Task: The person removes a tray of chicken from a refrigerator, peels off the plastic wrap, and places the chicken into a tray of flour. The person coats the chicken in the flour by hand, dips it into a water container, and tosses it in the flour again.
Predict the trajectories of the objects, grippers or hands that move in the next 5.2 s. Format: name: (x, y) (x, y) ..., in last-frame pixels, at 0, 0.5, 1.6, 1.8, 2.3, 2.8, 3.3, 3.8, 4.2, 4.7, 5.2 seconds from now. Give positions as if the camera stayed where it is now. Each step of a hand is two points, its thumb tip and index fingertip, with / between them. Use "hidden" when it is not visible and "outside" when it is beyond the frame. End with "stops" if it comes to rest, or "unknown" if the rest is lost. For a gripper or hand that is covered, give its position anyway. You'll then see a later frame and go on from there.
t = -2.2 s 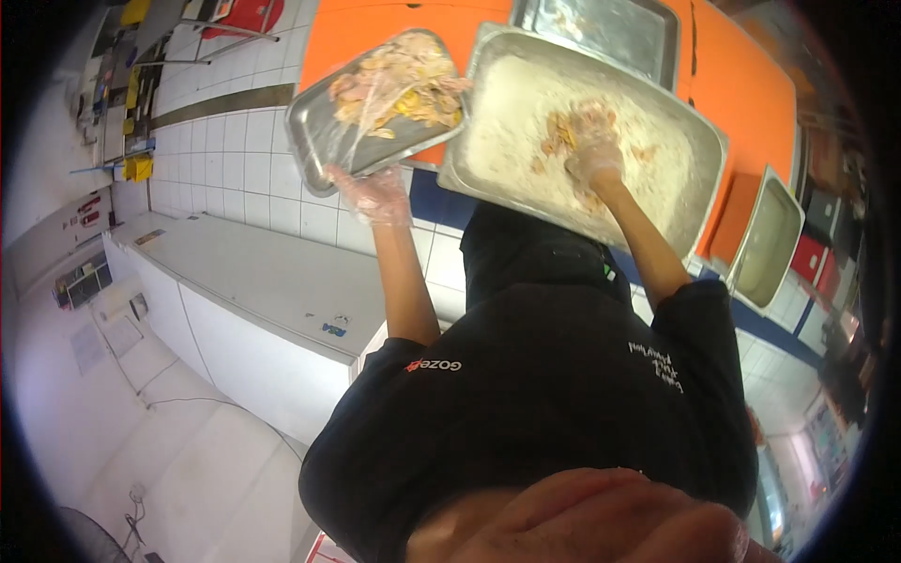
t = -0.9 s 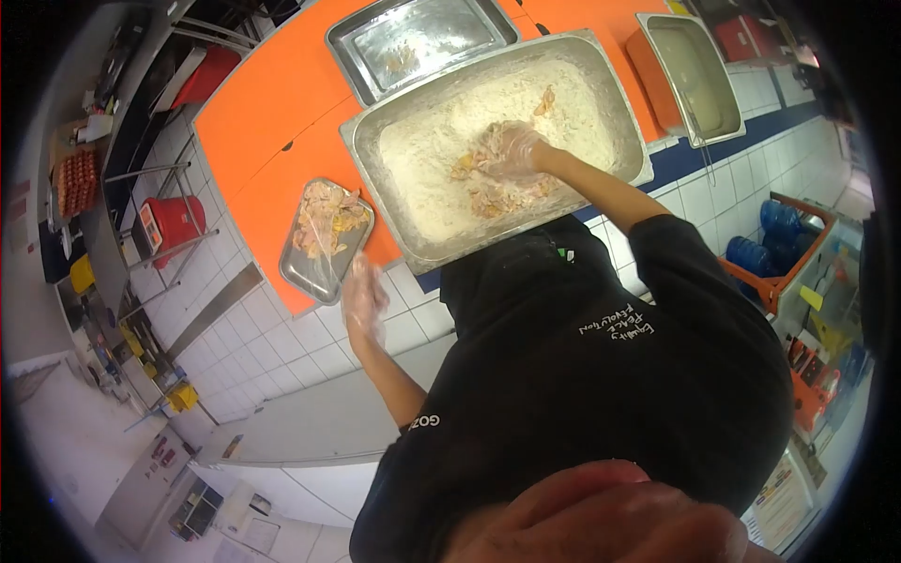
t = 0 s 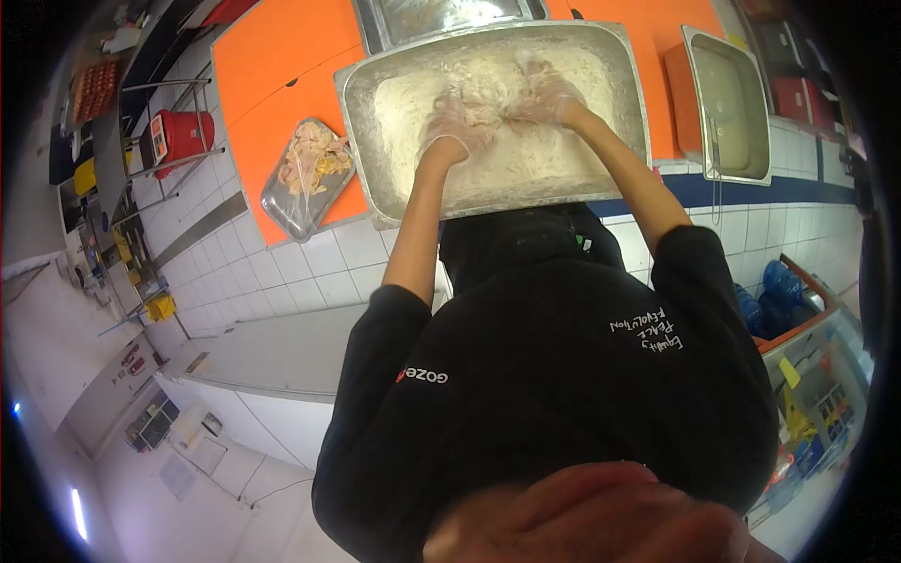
bunch of raw chicken pieces: (496, 96) (506, 134) (500, 132) (497, 122) (495, 135) (497, 127) (506, 132) (503, 113) (505, 117) (520, 137) (534, 146)
left hand: (492, 131)/(447, 91) (479, 139)/(476, 129) (490, 152)/(475, 124) (478, 127)/(463, 112) (473, 153)/(455, 132) (484, 144)/(464, 108) (493, 178)/(483, 153) (495, 130)/(486, 87) (470, 94)/(452, 74) (485, 128)/(470, 117) (466, 161)/(449, 149)
right hand: (517, 120)/(515, 94) (513, 120)/(512, 112) (517, 169)/(498, 130) (509, 124)/(510, 96) (462, 111)/(477, 78) (506, 130)/(504, 117) (531, 175)/(543, 152) (513, 138)/(502, 91) (526, 111)/(519, 101) (529, 130)/(533, 98) (570, 123)/(579, 98)

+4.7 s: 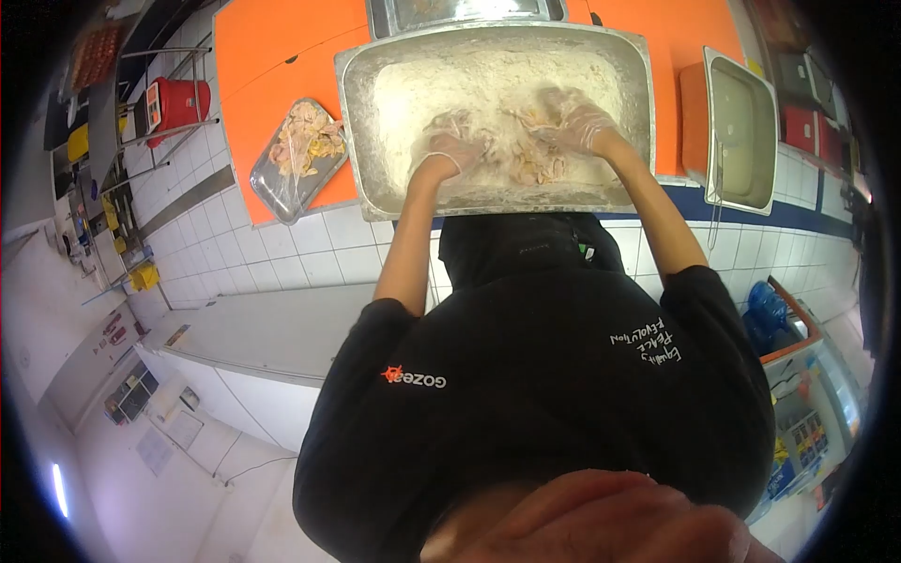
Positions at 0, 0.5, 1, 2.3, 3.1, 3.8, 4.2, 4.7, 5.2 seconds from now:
large steel flour tray: (494, 120) (494, 120) (522, 110) (539, 105) stops
bunch of raw chicken pieces: (518, 141) (531, 152) (550, 137) (578, 135) (584, 142) (606, 134) stops
handful of raw chicken pieces: hidden hidden hidden hidden hidden (648, 108) (744, 110) (719, 103) (724, 114)
left hand: (483, 126)/(469, 113) (460, 160)/(444, 145) (489, 174)/(474, 179) (541, 115)/(559, 113) (564, 134)/(569, 125) (571, 136)/(558, 118) (550, 163)/(536, 142) (540, 159)/(527, 145) (540, 160)/(528, 145)
right hand: (528, 134)/(536, 101) (571, 131)/(583, 106) (624, 123)/(625, 98) (605, 134)/(611, 112) (584, 136)/(575, 118) (667, 116)/(659, 100) (752, 115)/(749, 99) (713, 99)/(720, 89) (737, 100)/(733, 93)

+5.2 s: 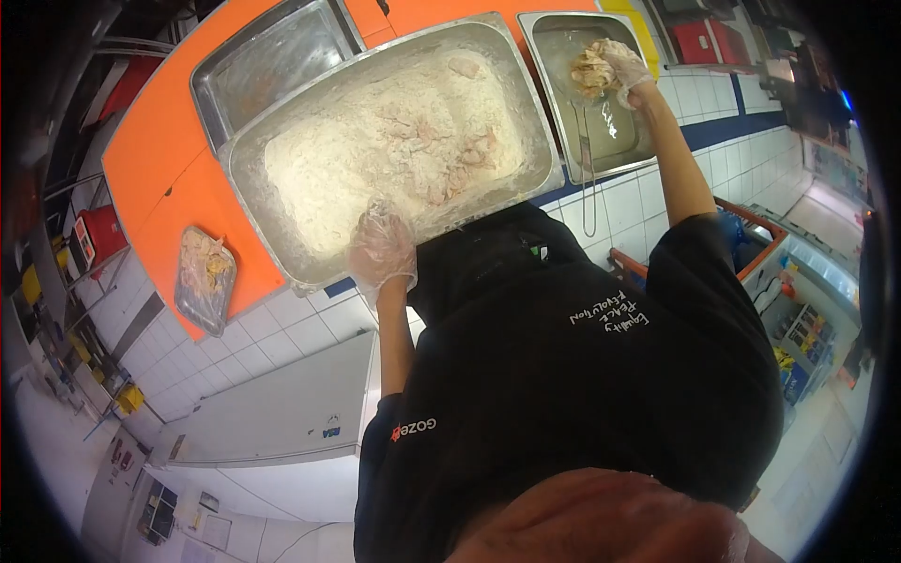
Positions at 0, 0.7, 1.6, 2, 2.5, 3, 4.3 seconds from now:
handful of raw chicken pieces: (593, 70) (570, 61) (338, 150) stops
left hand: (392, 217)/(378, 206) (390, 217)/(374, 203) (388, 212)/(374, 203) (382, 213)/(367, 208) (388, 213)/(373, 206) (389, 211)/(375, 205) (414, 195)/(402, 177)
right hand: (600, 50)/(595, 43) (603, 40)/(575, 35) (589, 80)/(592, 74) (604, 82)/(600, 73) (572, 91)/(573, 79) (591, 72)/(593, 71) (440, 129)/(441, 120)

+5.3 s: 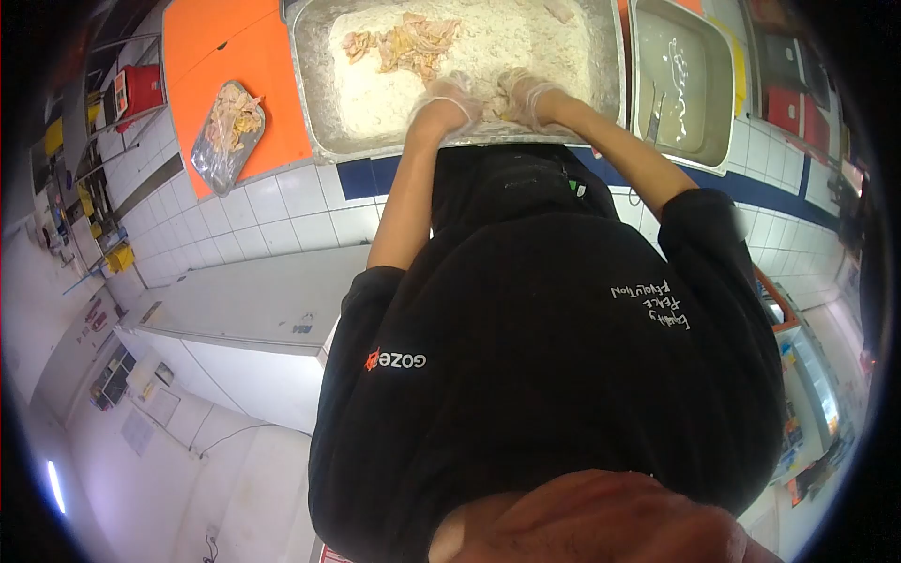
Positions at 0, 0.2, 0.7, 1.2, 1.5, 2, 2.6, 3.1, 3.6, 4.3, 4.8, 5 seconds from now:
bunch of raw chicken pieces: (493, 99) (498, 88) (523, 63) (493, 54) (499, 58) (488, 47) (456, 75) (422, 85) (451, 72) (482, 64) (539, 48) (592, 40)
long-handled wire strainer: (656, 113) (656, 113) (656, 113) (656, 113) (656, 113) (656, 113) (656, 113) (656, 113) (656, 113) (656, 113) (662, 107) (685, 111)
left hand: (475, 95)/(466, 81) (490, 99)/(481, 86) (442, 63)/(457, 49) (506, 60)/(484, 38) (463, 40)/(480, 28) (470, 39)/(499, 32) (418, 52)/(447, 36) (385, 75)/(412, 51) (416, 57)/(451, 38) (452, 39)/(487, 30) (507, 12)/(543, 12) outside/(599, 10)
right hand: (509, 107)/(506, 89) (509, 102)/(510, 88) (563, 31)/(535, 37) (502, 40)/(485, 43) (507, 40)/(489, 44) (480, 62)/(474, 22) (544, 26)/(555, 27) (517, 75)/(517, 67) (520, 67)/(514, 55) (647, 38)/(641, 28) (650, 94)/(657, 109) (675, 114)/(685, 127)

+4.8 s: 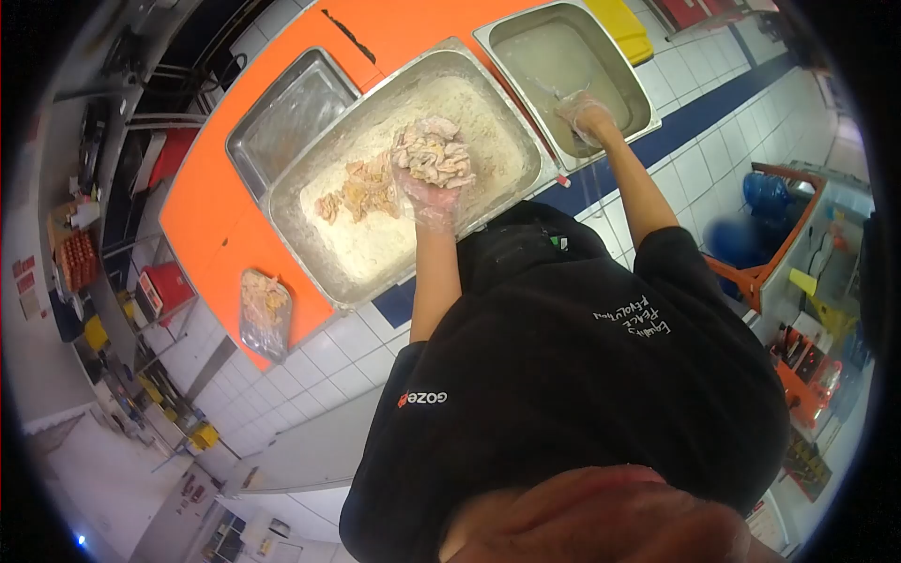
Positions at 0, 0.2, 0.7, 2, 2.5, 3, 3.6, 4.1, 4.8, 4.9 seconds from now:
bunch of raw chicken pieces: (432, 155) (453, 125) (526, 57) (544, 68) (558, 57) (572, 44) (614, 48) (557, 48) (506, 54) (479, 65)
long-handled wire strainer: (572, 113) (588, 101) (604, 93) (577, 96) (589, 90) (600, 90) (629, 98) (575, 113) (538, 123) (518, 132)
left hand: (397, 139)/(419, 122) (423, 102)/(450, 90) (517, 27)/(545, 24) (440, 157)/(443, 149) (395, 217)/(391, 205) (406, 222)/(400, 217) (414, 224)/(408, 221) (424, 230)/(416, 222) stops
right hand: (554, 110)/(571, 115) (581, 112)/(598, 114) (600, 118)/(613, 129) (575, 108)/(592, 103) (591, 108)/(601, 115) (593, 120)/(590, 120) (617, 104)/(617, 112) (570, 129)/(565, 112) (534, 149)/(541, 148) (523, 157)/(530, 158)

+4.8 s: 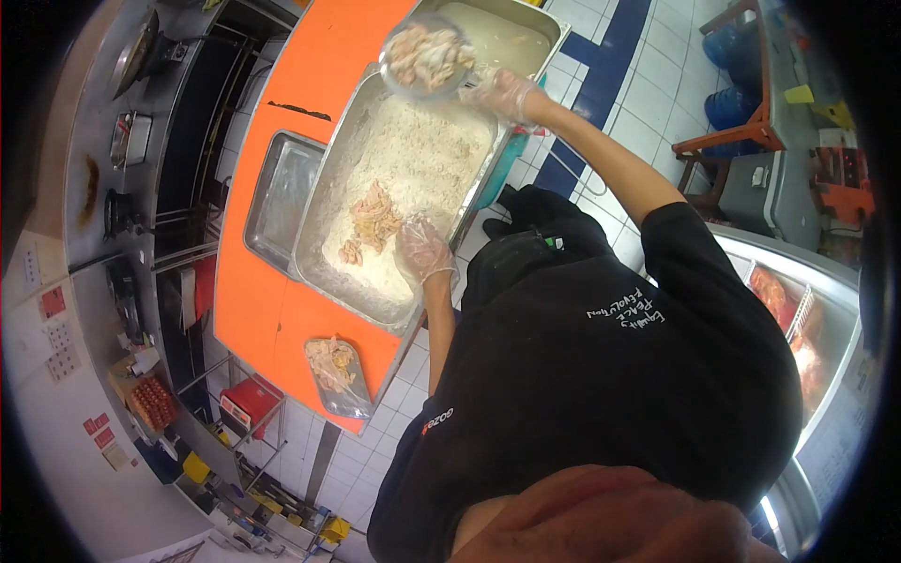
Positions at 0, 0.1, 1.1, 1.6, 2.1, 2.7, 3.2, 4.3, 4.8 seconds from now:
bunch of raw chicken pieces: (427, 56) (412, 77) (389, 207) (389, 207) (389, 207) (389, 207) (389, 207) (389, 207) (400, 197)
long-handled wire strainer: (462, 80) (451, 96) (511, 45) (522, 43) (524, 48) (511, 56) (498, 47) (508, 43) (508, 43)
left hand: (426, 223)/(423, 223) (424, 224)/(422, 222) (418, 220)/(410, 219) (412, 211)/(402, 211) (468, 21)/(457, 9) (483, 9)/(470, 14) (408, 59)/(396, 62) (436, 236)/(438, 234) (350, 241)/(357, 251)
right hand: (471, 101)/(480, 99) (467, 112)/(476, 112) (510, 45)/(505, 59) (512, 47)/(506, 53) (515, 56)/(517, 67) (516, 80)/(518, 82) (514, 60)/(522, 61) (446, 219)/(450, 212) (370, 185)/(388, 180)

